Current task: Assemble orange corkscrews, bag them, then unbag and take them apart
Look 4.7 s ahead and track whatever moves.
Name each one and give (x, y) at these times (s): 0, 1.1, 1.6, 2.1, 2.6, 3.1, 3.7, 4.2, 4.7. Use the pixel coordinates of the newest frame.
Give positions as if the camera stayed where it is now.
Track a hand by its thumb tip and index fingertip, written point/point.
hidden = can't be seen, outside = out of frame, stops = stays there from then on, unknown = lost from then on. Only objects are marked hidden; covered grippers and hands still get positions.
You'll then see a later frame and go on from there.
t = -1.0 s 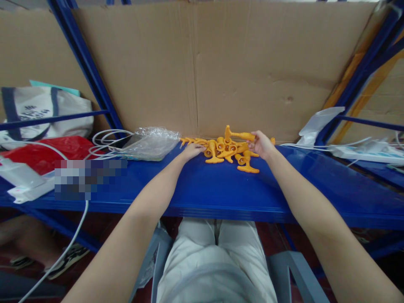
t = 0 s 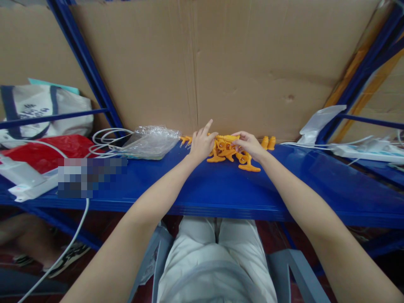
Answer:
orange T-handle corkscrew: (218, 138) (218, 140) (217, 143) stops
orange corkscrew cap: (234, 138) (231, 148) (230, 146) (230, 151) (230, 150) (230, 154) (229, 152) (228, 149) (229, 146)
left hand: (213, 138)/(218, 136) (217, 141)/(220, 143) (217, 145)/(219, 146) (217, 145)/(220, 145) (215, 145)/(222, 140) (217, 147)/(225, 140) (216, 149)/(220, 143) (213, 148)/(217, 142) (214, 150)/(216, 143)
right hand: (229, 142)/(231, 137) (222, 144)/(232, 152) (220, 149)/(227, 150) (222, 155)/(230, 157) (228, 153)/(228, 154) (223, 161)/(229, 166) (226, 153)/(227, 150) (224, 151)/(224, 149) (228, 147)/(225, 144)

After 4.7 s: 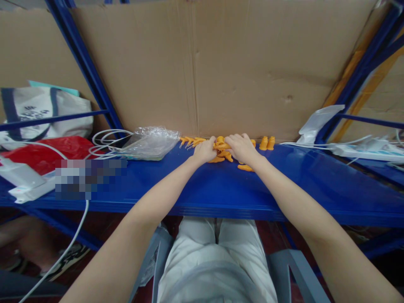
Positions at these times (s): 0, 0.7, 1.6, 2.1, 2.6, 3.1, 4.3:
orange T-handle corkscrew: (216, 146) (214, 147) (200, 133) (193, 135) (191, 143) stops
orange corkscrew cap: (229, 146) (236, 141) (264, 150) (262, 148) (262, 148) (262, 148) hidden
left hand: (213, 150)/(216, 143) (215, 148)/(214, 145) (202, 134)/(199, 134) (197, 142)/(197, 139) (196, 150)/(197, 141) (199, 152)/(199, 152) (197, 150)/(200, 147)
right hand: (227, 147)/(225, 144) (240, 139)/(234, 137) (263, 146)/(265, 145) (268, 144)/(268, 142) (264, 144)/(261, 144) (262, 145)/(260, 147) (260, 146)/(258, 149)

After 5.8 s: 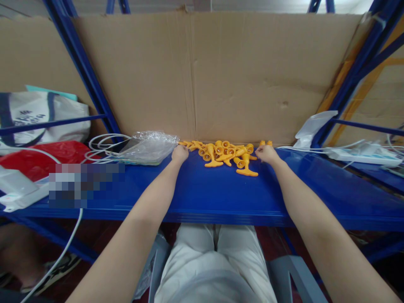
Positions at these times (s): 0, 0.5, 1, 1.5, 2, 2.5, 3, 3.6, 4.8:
orange T-handle corkscrew: hidden hidden hidden hidden hidden (247, 150) (249, 136) (232, 133) (215, 150)
orange corkscrew cap: (250, 149) (250, 149) (250, 149) (250, 149) (251, 149) (253, 148) (262, 142) (248, 139) (226, 150)
left hand: (187, 149)/(188, 152) (198, 151)/(200, 148) (200, 154)/(205, 150) (200, 155)/(207, 150) (200, 156)/(207, 150) (200, 158)/(208, 150) (204, 159)/(209, 150) (207, 147)/(208, 129) (209, 151)/(217, 150)
right hand: (257, 153)/(254, 155) (256, 153)/(253, 155) (249, 156)/(250, 152) (248, 153)/(247, 146) (250, 153)/(247, 146) (251, 151)/(251, 146) (256, 140)/(261, 140) (243, 139)/(247, 135) (221, 153)/(221, 149)

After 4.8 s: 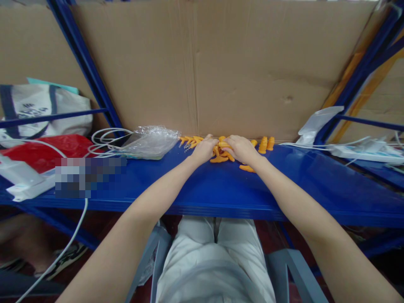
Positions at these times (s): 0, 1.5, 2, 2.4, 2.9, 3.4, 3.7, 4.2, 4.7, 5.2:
orange T-handle corkscrew: (217, 145) (219, 147) (219, 147) (219, 147) (212, 144) (204, 143) (204, 142) (204, 141) (219, 137) (224, 140)
orange corkscrew cap: (228, 145) (228, 148) (228, 147) (228, 145) (241, 137) (272, 145) stops
left hand: (210, 146)/(219, 145) (212, 149)/(219, 146) (213, 149)/(219, 147) (214, 150)/(220, 148) (210, 149)/(214, 137) (204, 143)/(205, 146) (204, 143)/(205, 145) (203, 143)/(205, 145) (218, 145)/(223, 145) (218, 147)/(225, 140)
right hand: (222, 148)/(223, 144) (224, 150)/(224, 147) (226, 148)/(225, 146) (229, 144)/(224, 144) (243, 137)/(236, 135) (268, 146)/(270, 144) (269, 149)/(270, 144) (274, 146)/(272, 141) (228, 145)/(221, 137) (220, 149)/(213, 144)

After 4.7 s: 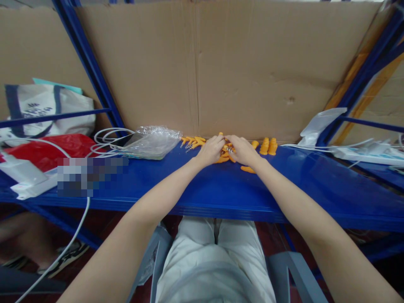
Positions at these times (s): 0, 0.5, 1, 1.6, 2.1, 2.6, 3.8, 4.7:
orange T-handle corkscrew: (221, 137) (225, 141) (242, 129) (234, 126) (205, 126) (192, 138) stops
orange T-handle corkscrew: (242, 152) (242, 152) (242, 152) (242, 152) (242, 152) (242, 152) (246, 151) (233, 138)
orange corkscrew cap: (254, 145) (254, 145) (254, 145) (254, 145) (252, 146) (251, 147) (253, 141) (251, 134)
left hand: (219, 145)/(225, 145) (219, 148)/(227, 141) (223, 144)/(225, 147) (228, 151)/(226, 156) (204, 144)/(204, 147) (194, 147)/(195, 150) (198, 150)/(203, 147) (207, 136)/(208, 125)
right hand: (230, 145)/(223, 138) (222, 150)/(215, 144) (231, 143)/(222, 137) (229, 149)/(220, 137) (253, 141)/(251, 132) (251, 143)/(249, 149) (251, 131)/(256, 133) (252, 128)/(257, 130)

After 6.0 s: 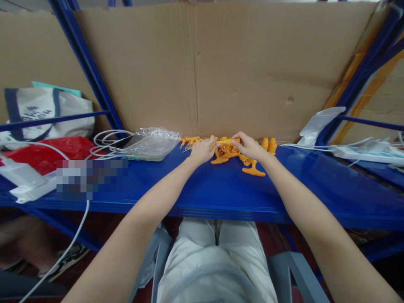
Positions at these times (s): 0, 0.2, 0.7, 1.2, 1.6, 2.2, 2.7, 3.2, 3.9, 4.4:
orange corkscrew cap: (235, 141) (234, 148) (233, 147) (232, 148) (232, 147) (234, 148) (233, 147) (234, 145) (236, 145) (261, 133)
left hand: (218, 144)/(216, 140) (219, 146)/(220, 139) (220, 146)/(220, 140) (220, 146)/(217, 144) (220, 146)/(217, 144) (221, 147)/(218, 145) (221, 147)/(218, 144) (223, 146)/(219, 145) (225, 147)/(220, 146) (219, 146)/(215, 149)
right hand: (230, 141)/(231, 142) (226, 147)/(232, 151) (227, 150)/(232, 148) (229, 148)/(230, 145) (231, 148)/(230, 145) (229, 149)/(228, 146) (232, 149)/(229, 146) (235, 146)/(230, 142) (238, 146)/(232, 142) (256, 135)/(259, 132)

